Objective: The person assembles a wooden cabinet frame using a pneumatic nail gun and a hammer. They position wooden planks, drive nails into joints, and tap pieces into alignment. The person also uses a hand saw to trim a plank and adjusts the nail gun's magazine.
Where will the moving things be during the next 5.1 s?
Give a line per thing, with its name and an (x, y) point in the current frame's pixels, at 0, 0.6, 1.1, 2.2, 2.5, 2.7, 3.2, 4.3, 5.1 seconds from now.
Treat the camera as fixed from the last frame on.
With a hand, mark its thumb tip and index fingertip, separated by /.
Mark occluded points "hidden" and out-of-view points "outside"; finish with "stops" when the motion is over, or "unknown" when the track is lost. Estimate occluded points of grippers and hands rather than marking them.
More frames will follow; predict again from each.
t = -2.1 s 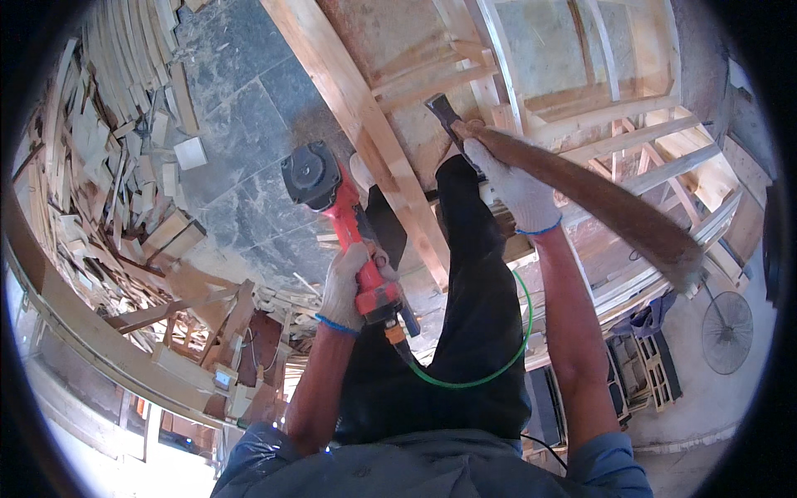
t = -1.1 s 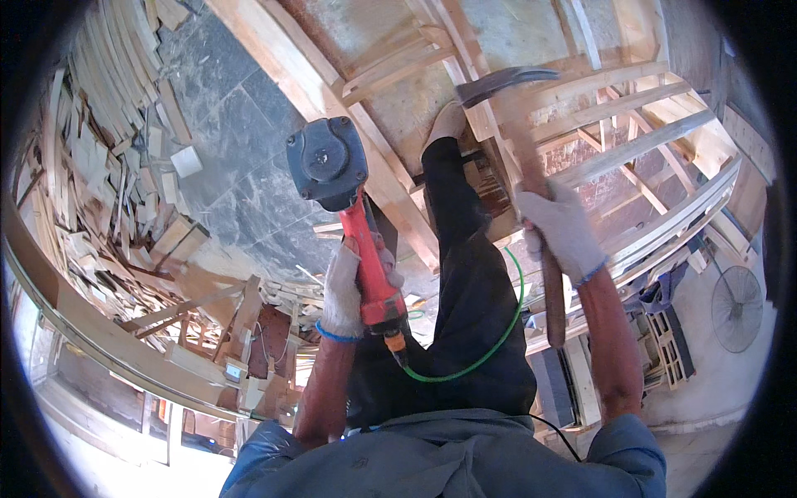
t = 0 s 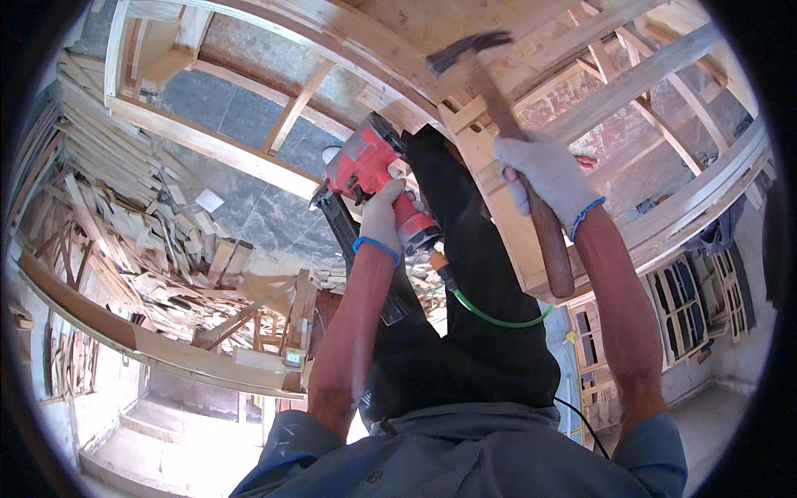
red pneumatic nail gun: (376, 181) (381, 181) (367, 172) (365, 169) (365, 164) (366, 164) (366, 163) (291, 243) (276, 222)
claw hammer with wooden handle: (509, 134) (489, 151) (510, 92) (472, 120) (469, 107) (474, 52) (434, 96) (476, 81) (454, 72)
green air hose: (508, 324) (510, 313) (504, 306) (504, 304) (505, 299) (505, 299) (506, 298) (471, 318) (451, 307)
left hand: (400, 181)/(400, 184) (407, 178)/(407, 183) (394, 169)/(396, 173) (396, 168)/(398, 173) (393, 166)/(399, 170) (394, 166)/(400, 170) (394, 165)/(399, 170) (307, 235)/(313, 234) (290, 218)/(294, 219)
right hand: (497, 143)/(509, 160) (487, 171)/(501, 187) (483, 127)/(497, 142) (459, 156)/(475, 170) (458, 128)/(480, 142) (447, 79)/(463, 101) (433, 111)/(449, 126) (467, 97)/(491, 112) (450, 73)/(473, 87)

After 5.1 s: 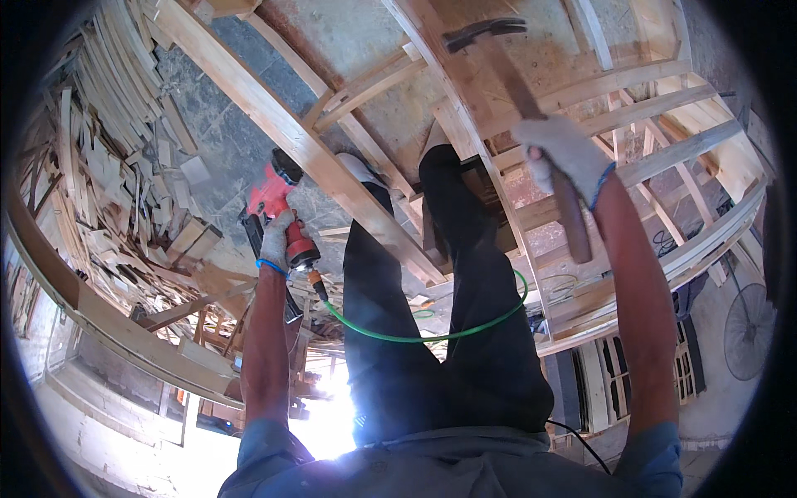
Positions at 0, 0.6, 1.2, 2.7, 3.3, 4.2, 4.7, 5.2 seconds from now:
red pneumatic nail gun: (276, 209) (252, 227) (198, 265) (248, 14) (264, 5) outside (203, 87) (340, 260)
claw hammer with wooden handle: (532, 118) (607, 289) (573, 349) (447, 39) outside outside (371, 350) (377, 336)
green air hose: (442, 337) (399, 361) (389, 468) (326, 212) (368, 186) (344, 180) (246, 324) (300, 381)
left hand: (294, 209)/(296, 211) (259, 235)/(269, 236) (197, 281)/(209, 284) (278, 3)/(279, 15) outside outside (210, 101)/(213, 111) (339, 275)/(331, 270)
right hand: (528, 118)/(543, 136) (582, 319)/(579, 333) (544, 370)/(539, 379) (429, 107)/(436, 122) outside outside/(410, 2) (326, 330)/(321, 334) (365, 321)/(359, 319)

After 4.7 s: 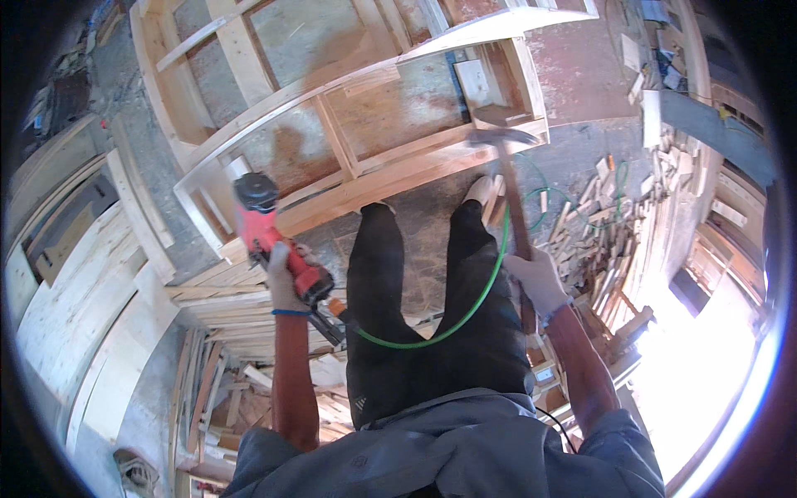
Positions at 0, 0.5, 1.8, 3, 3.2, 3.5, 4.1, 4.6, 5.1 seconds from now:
red pneumatic nail gun: (270, 243) (447, 207) (577, 249) (673, 100) (676, 80) (671, 65) (672, 39) (666, 12) (660, 4)
claw hammer with wooden handle: (517, 218) (589, 224) (609, 194) hidden hidden hidden hidden hidden hidden
green air hose: (461, 324) (563, 326) (597, 320) (725, 174) (731, 149) (729, 127) (723, 84) hidden (692, 23)
left hand: (279, 242)/(291, 245) (462, 215)/(460, 221) (488, 208)/(478, 208) (646, 68)/(638, 66) (649, 48)/(643, 50) (644, 41)/(638, 43) (655, 22)/(646, 22) outside outside
right hand: (506, 257)/(511, 265) (576, 230)/(572, 235) (578, 272)/(583, 259) (682, 100)/(678, 102) (686, 80)/(683, 82) (685, 64)/(682, 65) (679, 37)/(679, 39) (673, 9)/(673, 11) (663, 4)/(663, 6)

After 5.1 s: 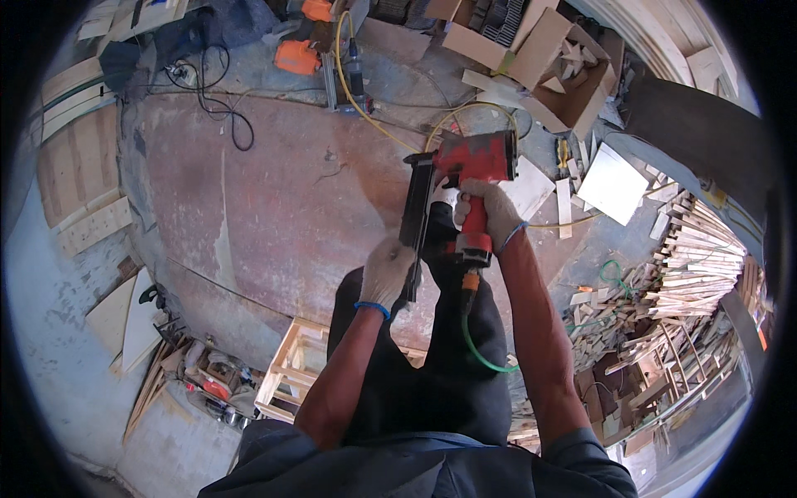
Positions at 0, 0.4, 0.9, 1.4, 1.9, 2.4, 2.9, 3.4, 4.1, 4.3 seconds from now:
red pneumatic nail gun: (463, 181) (433, 127) stops
green air hose: (482, 359) (468, 263) (457, 241) (465, 246) (469, 245) (466, 246) (466, 242) (466, 244) (456, 249) (447, 238)
grey strip of nails: hidden hidden hidden hidden hidden hidden hidden (518, 37) (464, 114) (427, 142)
left hand: (409, 249)/(403, 255) (394, 175)/(386, 184) (391, 152)/(383, 160) (395, 153)/(388, 159) (396, 151)/(389, 158) (395, 152)/(388, 158) (396, 149)/(388, 156) (395, 150)/(386, 158) stops
right hand: (464, 182)/(467, 188) (440, 126)/(442, 132) (449, 127)/(455, 129) (484, 34)/(500, 37) (498, 34)/(507, 36) (487, 34)/(502, 36) (489, 32)/(502, 31) (535, 34)/(535, 54) (471, 125)/(470, 141) (438, 146)/(443, 152)

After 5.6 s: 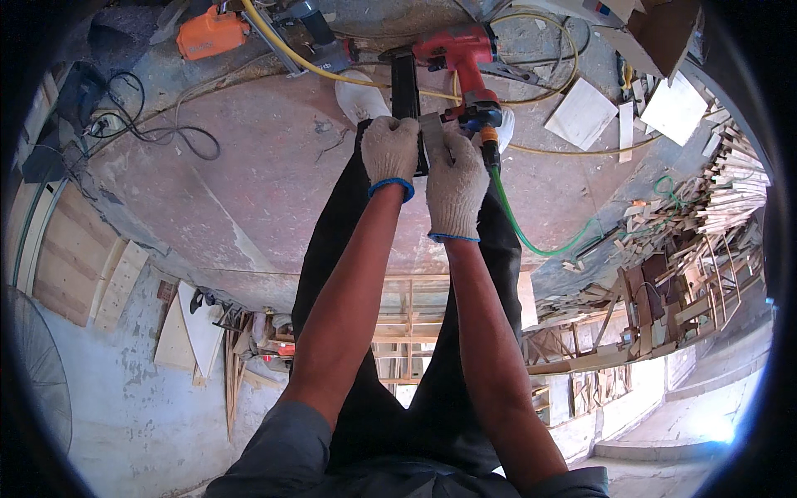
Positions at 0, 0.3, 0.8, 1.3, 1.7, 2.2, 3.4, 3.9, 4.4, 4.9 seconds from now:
green air hose: (532, 248) (528, 250) (532, 244) (529, 241) (529, 234) (531, 231) (528, 238) (536, 241) (526, 240) (528, 240)
grey strip of nails: (432, 134) (420, 116) (416, 109) (412, 108) (410, 108) (401, 99) hidden (401, 74) stops
grey strip of nails: hidden hidden hidden hidden hidden hidden hidden (433, 130) (427, 144) (408, 114)
left hand: (409, 122)/(401, 130) (406, 121)/(399, 129) (411, 123)/(406, 132) (404, 126)/(400, 133) (402, 131)/(398, 138) (398, 129)/(397, 137) (402, 131)/(401, 145) stops
right hand: (442, 145)/(446, 137) (434, 124)/(435, 122) (435, 120)/(435, 110) (430, 116)/(433, 105) (424, 114)/(429, 101) (423, 111)/(430, 96) outside (437, 140)/(436, 125) (430, 146)/(435, 140) (432, 130)/(429, 129)

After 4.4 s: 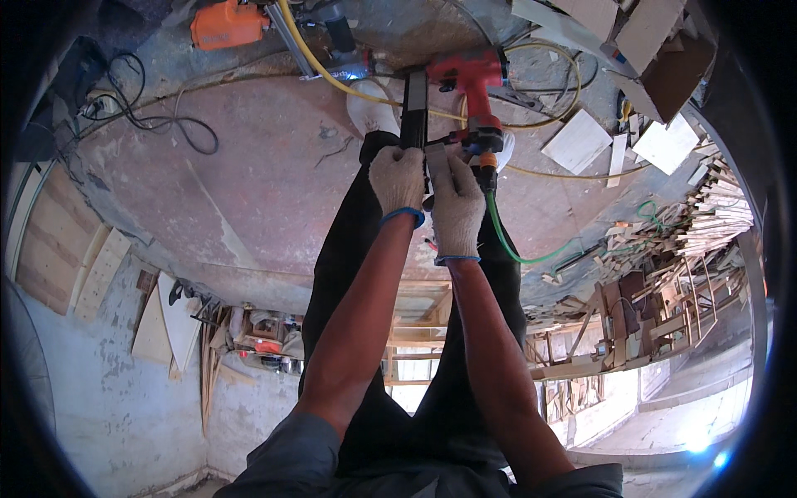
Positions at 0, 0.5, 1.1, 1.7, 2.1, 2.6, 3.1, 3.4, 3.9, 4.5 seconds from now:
red pneumatic nail gun: (466, 85) (463, 83) (466, 87) (465, 92) (466, 93) (522, 209) (533, 289) (529, 273) (537, 254) (519, 275)
green air hose: (519, 259) (521, 260) (521, 264) (520, 260) (523, 277) (521, 335) (476, 366) (438, 378) (353, 387) (332, 371)
grey strip of nails: (437, 164) (421, 132) (413, 132) (416, 134) hidden hidden hidden hidden hidden hidden
left hand: (410, 151)/(408, 161) (410, 150)/(406, 158) (413, 155)/(409, 161) (395, 150)/(397, 147) (383, 145)/(388, 145) (360, 187)/(358, 182) (488, 293)/(488, 303) (494, 280)/(499, 295) (512, 259)/(508, 274) (510, 284)/(505, 296)
right hand: (441, 167)/(444, 160) (444, 151)/(439, 148) (428, 153)/(430, 147) (430, 159)/(426, 153) (473, 200)/(470, 204) (490, 284)/(476, 284) (492, 355)/(476, 346) (443, 391)/(434, 384) (306, 393)/(303, 383) (241, 401)/(234, 396)

